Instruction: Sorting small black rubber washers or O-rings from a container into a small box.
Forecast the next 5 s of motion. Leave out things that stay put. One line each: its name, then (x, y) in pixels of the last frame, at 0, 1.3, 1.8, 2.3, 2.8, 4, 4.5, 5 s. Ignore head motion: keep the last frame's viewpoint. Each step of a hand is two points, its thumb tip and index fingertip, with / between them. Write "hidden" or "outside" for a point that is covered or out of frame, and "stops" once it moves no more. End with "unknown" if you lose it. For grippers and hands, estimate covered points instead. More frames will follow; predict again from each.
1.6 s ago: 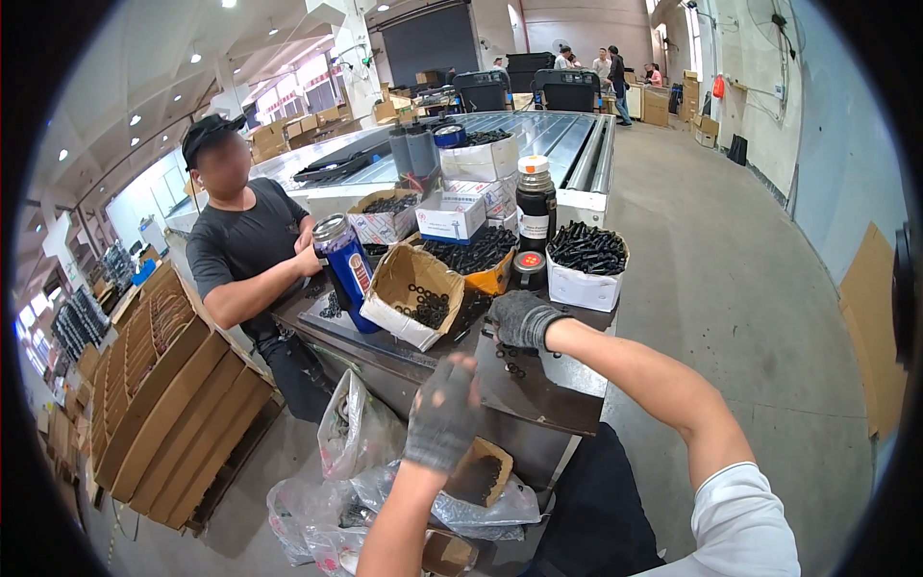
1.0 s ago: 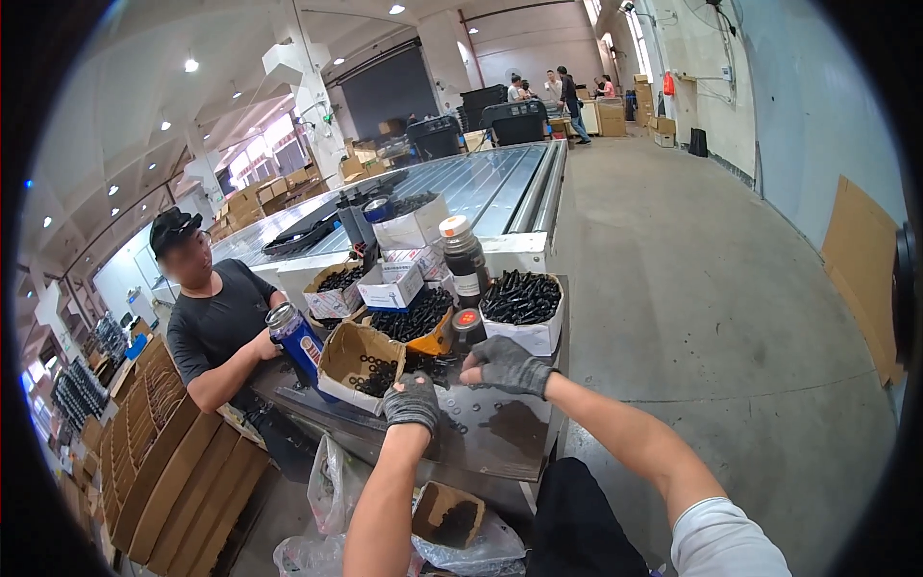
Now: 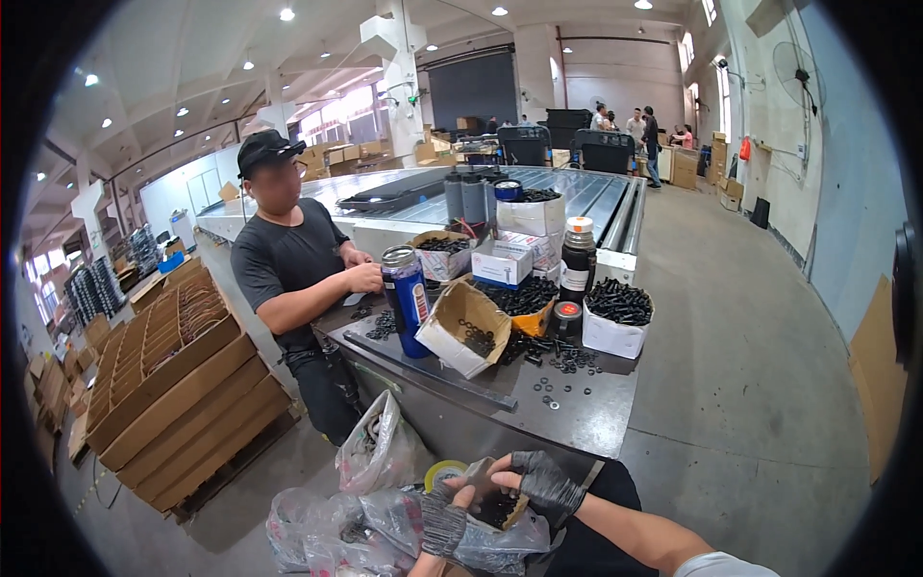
black bolt: (479, 480) (481, 477) (486, 483) (491, 511) (506, 498) (493, 499) (493, 493) (494, 487)
left hand: (471, 488)/(470, 482) (477, 483)/(474, 477) (478, 488)/(478, 481) (485, 506)/(487, 499) (502, 502)/(504, 499) (490, 500)/(491, 491) (504, 504)/(503, 492) (487, 496)/(484, 485)
right hand: (493, 479)/(487, 475) (490, 477)/(488, 471) (491, 489)/(491, 481) (531, 509)/(523, 506) (513, 489)/(507, 470) (497, 495)/(489, 490) (514, 497)/(500, 487) (563, 387)/(560, 377)

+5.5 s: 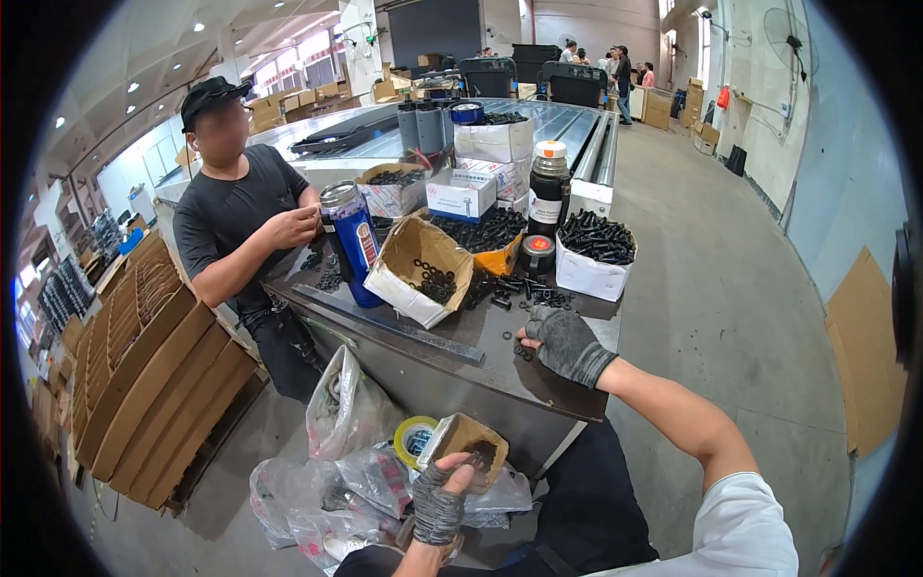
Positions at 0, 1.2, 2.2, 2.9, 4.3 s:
black bolt: (475, 460) (492, 462) (472, 454) (474, 453) (513, 498)
small black washer: (519, 343) (567, 414) (480, 452) (480, 452) (513, 498)
left hand: (468, 468)/(464, 456) (486, 470)/(486, 457) (473, 466)/(469, 456) (472, 464)/(469, 454) (514, 506)/(512, 500)
right hand: (527, 345)/(524, 338) (579, 427)/(566, 420) (489, 451)/(482, 449) (490, 446)/(482, 452) (517, 499)/(511, 494)

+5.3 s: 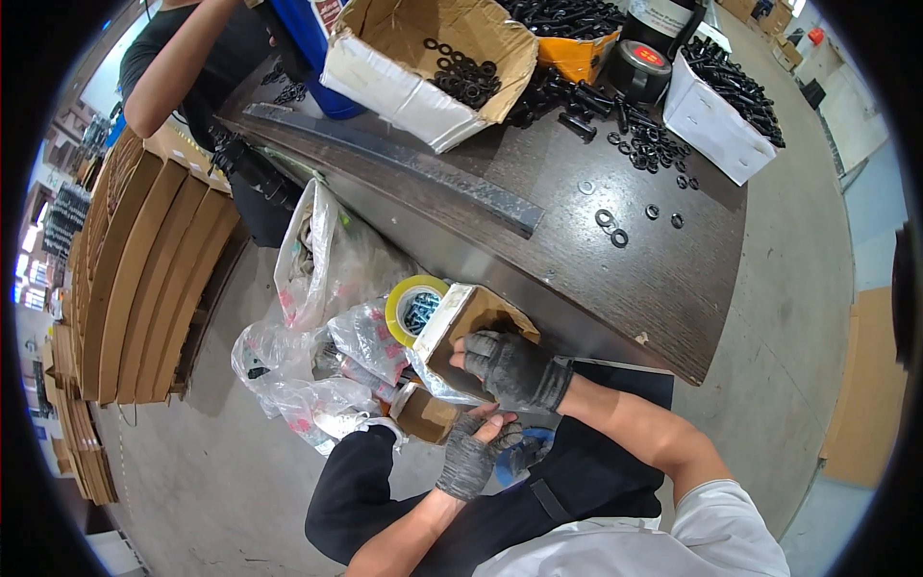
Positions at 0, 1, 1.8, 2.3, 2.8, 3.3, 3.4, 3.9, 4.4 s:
black bolt: hidden hidden hidden hidden (600, 92) (531, 401) (516, 403) (526, 397) (527, 402)
left hand: (496, 418)/(499, 408) (484, 413)/(493, 406) (537, 435)/(543, 420) (537, 429)/(544, 416) (551, 434)/(555, 422) (519, 417)/(524, 385) (509, 415)/(515, 391) (515, 402)/(517, 387) (526, 421)/(520, 387)
right hand: (472, 378)/(460, 360) (452, 377)/(450, 368) (599, 151)/(612, 136) (594, 99)/(598, 86) (606, 99)/(610, 76) (543, 430)/(544, 409) (533, 420)/(534, 405) (538, 410)/(539, 384) (538, 421)/(536, 404)

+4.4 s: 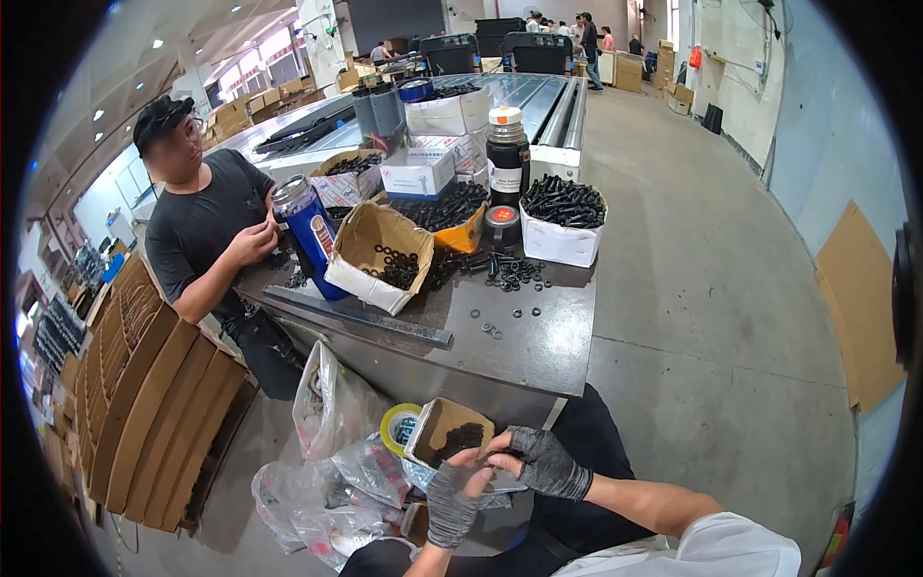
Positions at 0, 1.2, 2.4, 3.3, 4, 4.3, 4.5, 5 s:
shiny flat washer: (496, 333) (496, 333) (496, 333) (496, 333) (500, 328) (500, 355) (503, 372) (495, 379)
left hand: (488, 473)/(478, 452) (486, 469)/(482, 458) (482, 463)/(486, 454) (465, 462)/(465, 451) (475, 462)/(477, 451) (475, 463)/(477, 452) (477, 462)/(479, 451) (465, 458)/(468, 447)
right hand: (492, 465)/(488, 455) (552, 405)/(546, 379) (501, 445)/(494, 436) (513, 383)/(514, 369) (520, 332)/(505, 319) (529, 380)/(509, 351) (511, 387)/(508, 364) (510, 390)/(498, 382)

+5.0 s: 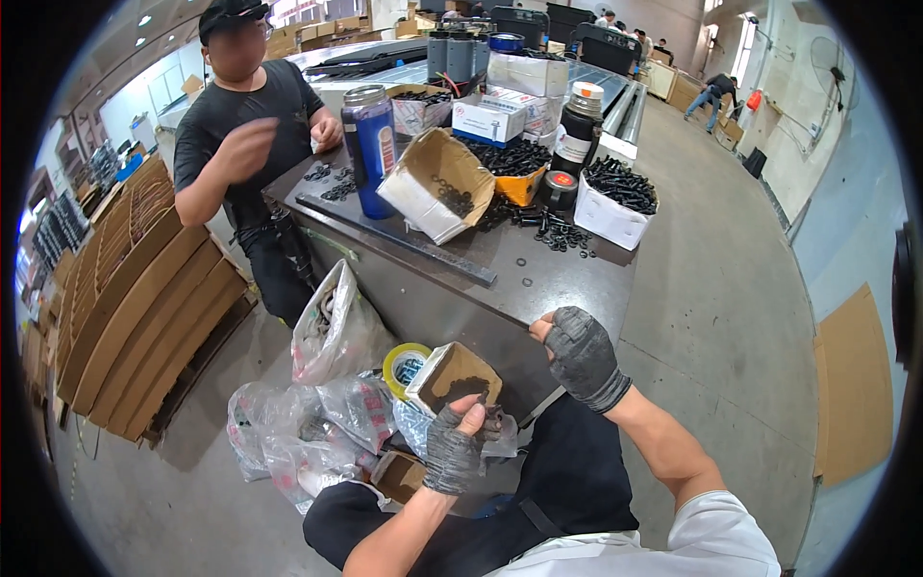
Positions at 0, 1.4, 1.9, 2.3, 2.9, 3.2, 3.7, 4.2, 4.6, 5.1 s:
black bolt: (482, 401) (492, 405) (512, 439) (504, 446) hidden hidden hidden hidden hidden hidden
shiny flat washer: (532, 330) (491, 398) (511, 438) (504, 445) hidden hidden hidden hidden hidden hidden
left hand: (478, 408)/(480, 398) (488, 415)/(488, 407) (508, 445)/(511, 438) (507, 452)/(507, 440) (499, 456)/(505, 450) (503, 461)/(510, 458) (514, 500)/(517, 495) (520, 490)/(522, 487) (504, 468)/(506, 464) (502, 468)/(506, 463)
right hand: (543, 345)/(535, 334) (501, 394)/(498, 392) (517, 439)/(513, 432) (512, 444)/(505, 436) (474, 380)/(467, 376) (473, 387)/(471, 385) (536, 434)/(529, 424) (576, 467)/(574, 460) (536, 258)/(531, 232) (500, 224)/(490, 212)

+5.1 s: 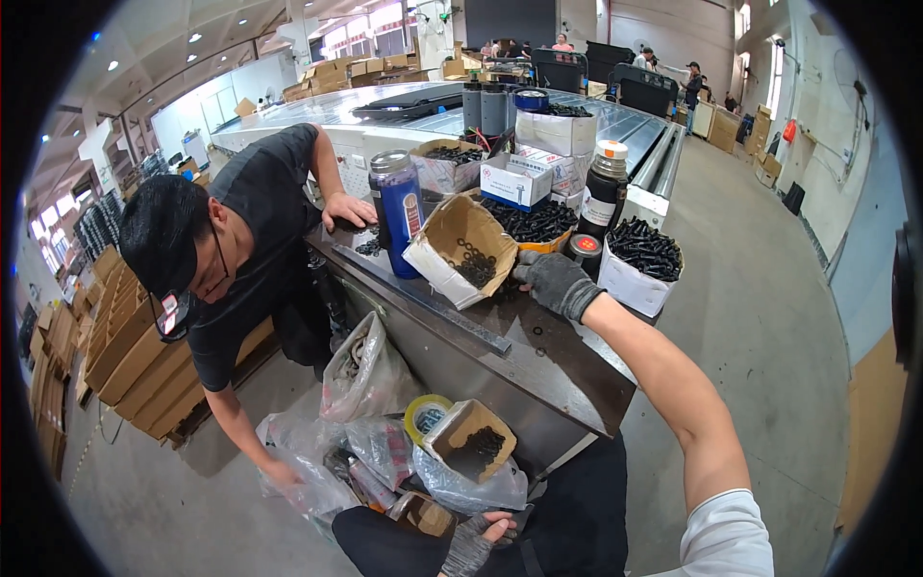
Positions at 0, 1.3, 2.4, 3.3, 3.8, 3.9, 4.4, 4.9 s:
black bolt: (516, 284) (523, 480) (494, 491) (441, 487) (437, 491) (441, 490) (447, 496) (449, 495)
handful of black washers: hidden hidden hidden (459, 257) (524, 264) (551, 288) (558, 339) (558, 339)
left hand: (504, 520)/(509, 516) (528, 489)/(523, 479) (487, 492)/(492, 491) (437, 488)/(437, 487) (433, 491)/(434, 489) (436, 490)/(437, 488) (442, 495)/(442, 493) (444, 494)/(445, 493)
right hand: (525, 286)/(516, 274) (532, 479)/(527, 474) (543, 478)/(541, 462) (460, 264)/(456, 259) (515, 275)/(505, 267) (547, 303)/(538, 297) (575, 328)/(556, 317) (617, 330)/(610, 318)

